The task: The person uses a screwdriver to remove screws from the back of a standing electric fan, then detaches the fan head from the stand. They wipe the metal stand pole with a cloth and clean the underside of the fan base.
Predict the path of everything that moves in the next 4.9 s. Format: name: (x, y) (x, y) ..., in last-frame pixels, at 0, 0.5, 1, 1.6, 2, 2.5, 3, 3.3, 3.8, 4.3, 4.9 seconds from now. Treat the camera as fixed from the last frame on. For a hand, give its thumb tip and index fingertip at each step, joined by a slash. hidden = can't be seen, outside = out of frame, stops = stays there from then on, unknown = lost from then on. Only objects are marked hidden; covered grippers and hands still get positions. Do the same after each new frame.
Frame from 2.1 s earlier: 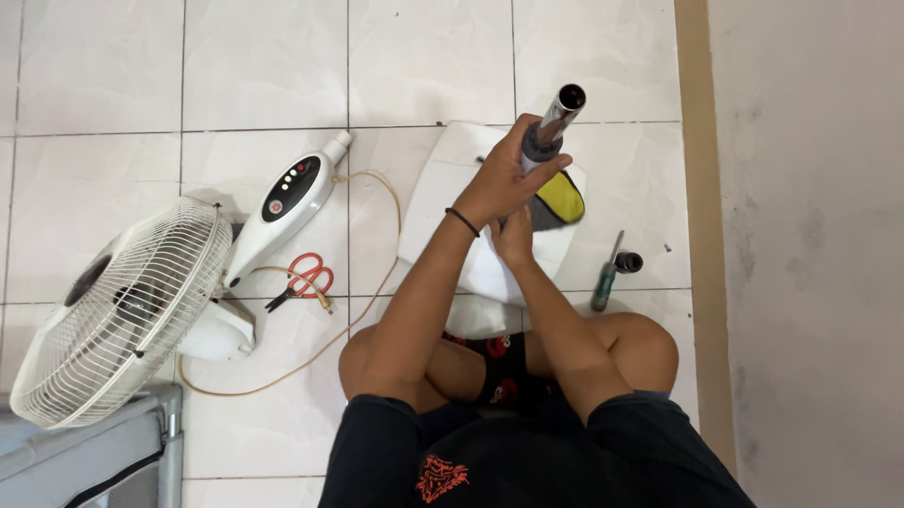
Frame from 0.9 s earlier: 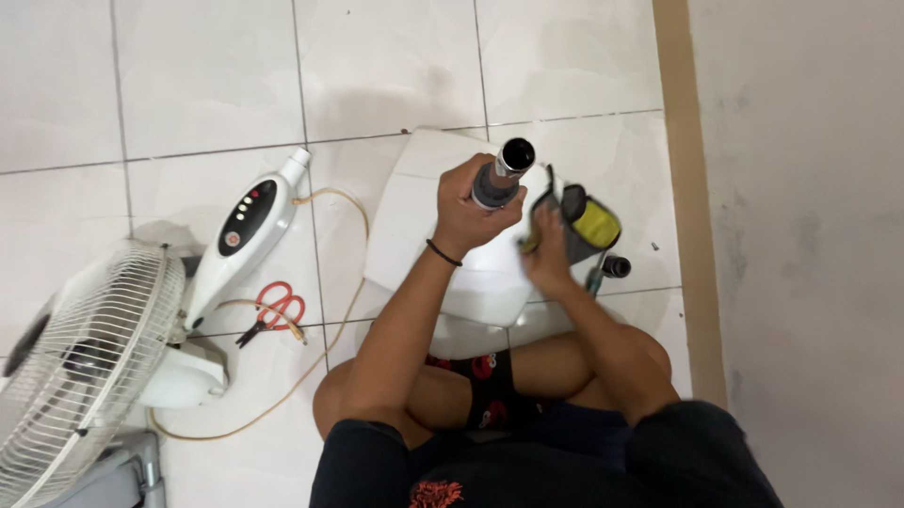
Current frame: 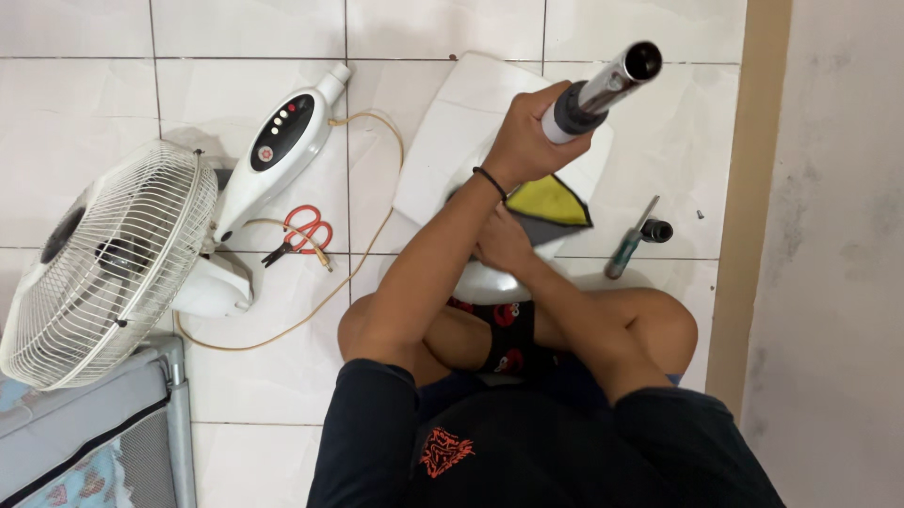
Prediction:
white fan stand with pole and base: (503, 162) (511, 127) (511, 132) (516, 114) (504, 125) (523, 138) (515, 134) (518, 135) (521, 130) (527, 134) (525, 137)
grey and yellow cloth: (544, 210) (593, 190) (518, 217) (574, 186) (500, 198) (614, 181) (537, 209) (613, 182) (509, 202) (556, 210) (552, 218)
left hand: (593, 133)/(592, 108) (607, 56)/(585, 39) (585, 64)/(577, 46) (568, 86)/(559, 46) (559, 72)/(549, 53) (592, 98)/(559, 15) (602, 61)/(579, 51) (601, 56)/(584, 41) (599, 48)/(580, 41) (599, 55)/(578, 49) (586, 40)/(566, 36)
right hand: (468, 238)/(462, 203) (540, 179)/(557, 144) (453, 232)/(452, 200) (525, 169)/(547, 137) (428, 224)/(424, 192) (572, 157)/(590, 129) (474, 229)/(467, 198) (567, 157)/(585, 127) (428, 211)/(429, 172) (495, 229)/(488, 198) (504, 203)/(514, 173)

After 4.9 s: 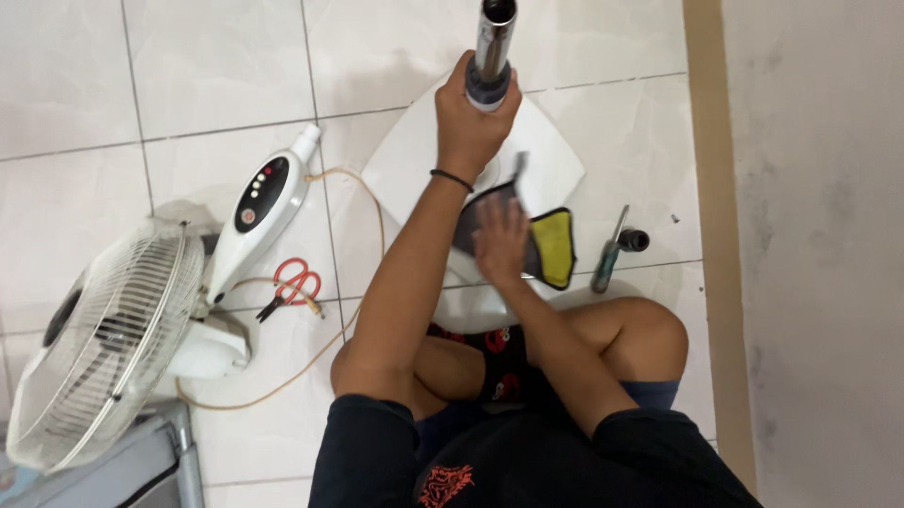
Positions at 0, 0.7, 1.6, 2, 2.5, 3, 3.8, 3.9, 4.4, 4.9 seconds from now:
white fan stand with pole and base: (477, 169) (437, 169) (448, 167) (457, 159) (457, 160) (446, 161) (455, 178) (458, 181) (449, 154) (461, 188)
grey and yellow cloth: (530, 238) (514, 221) (566, 222) (497, 221) (514, 209) (520, 182) (593, 233) (648, 236) (720, 343) (705, 377)
left hand: (518, 78)/(501, 77) (480, 78)/(461, 62) (500, 80)/(480, 78) (500, 78)/(480, 84) (501, 79)/(483, 82) (503, 75)/(486, 74) (454, 90)/(438, 89) (451, 117)/(423, 102) (428, 192)/(405, 165) (457, 83)/(449, 62)
right hand: (482, 229)/(488, 200) (474, 211)/(480, 178) (536, 204)/(549, 179) (424, 247)/(429, 207) (448, 223)/(455, 189) (448, 190)/(463, 151) (606, 231)/(606, 213) (669, 231)/(677, 221) (728, 359)/(766, 347) (658, 311)/(662, 296)

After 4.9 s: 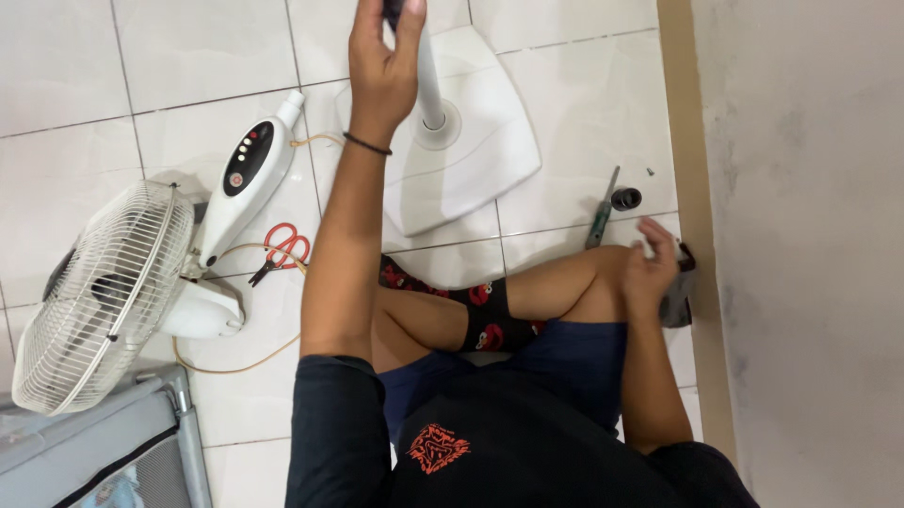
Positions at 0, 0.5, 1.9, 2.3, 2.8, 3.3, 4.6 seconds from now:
white fan stand with pole and base: (434, 117) (435, 119) (449, 158) (434, 155) (402, 141) (399, 139) (385, 128)
left hand: (418, 6)/outside (459, 32)/(425, 18) (265, 162)/(270, 159) (284, 134)/(300, 134) (345, 136)/(302, 141) (382, 141)/(405, 146) (350, 134)/(371, 115)
right hand: (636, 244)/(638, 228) (508, 218)/(508, 212) (497, 245)/(537, 210) (449, 245)/(486, 229) (396, 233)/(434, 217) (392, 234)/(427, 213) (664, 292)/(679, 289)

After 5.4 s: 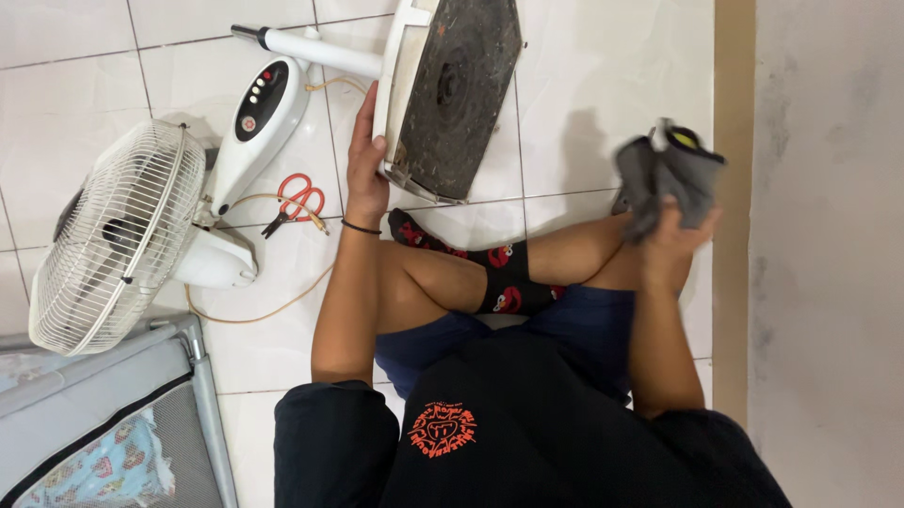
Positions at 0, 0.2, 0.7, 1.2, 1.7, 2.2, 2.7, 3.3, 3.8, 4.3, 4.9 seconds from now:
white fan stand with pole and base: (407, 78) (406, 72) (416, 61) (412, 71) (412, 71) (415, 63) (415, 57) (419, 55) (422, 54) (421, 57) (419, 50)
grey and yellow cloth: (667, 176) (533, 160) (431, 170) (459, 178) (500, 145) (474, 162) (540, 27) (418, 77) outside (613, 18) (766, 139)
left hand: (383, 139)/(377, 84) (395, 136)/(377, 85) (398, 139)/(383, 91) (399, 140)/(383, 96) (397, 140)/(381, 94) (400, 139)/(385, 94) (403, 137)/(386, 90) (405, 133)/(389, 84) (412, 130)/(393, 82) (410, 134)/(389, 88) (403, 134)/(385, 84)
right hand: (668, 198)/(708, 187) (533, 189)/(573, 170) (442, 200)/(432, 182) (473, 195)/(471, 179) (511, 163)/(516, 143) (485, 172)/(478, 157) (558, 56)/(566, 31) (448, 112)/(433, 77) outside (647, 27)/(642, 11) (769, 139)/(783, 134)

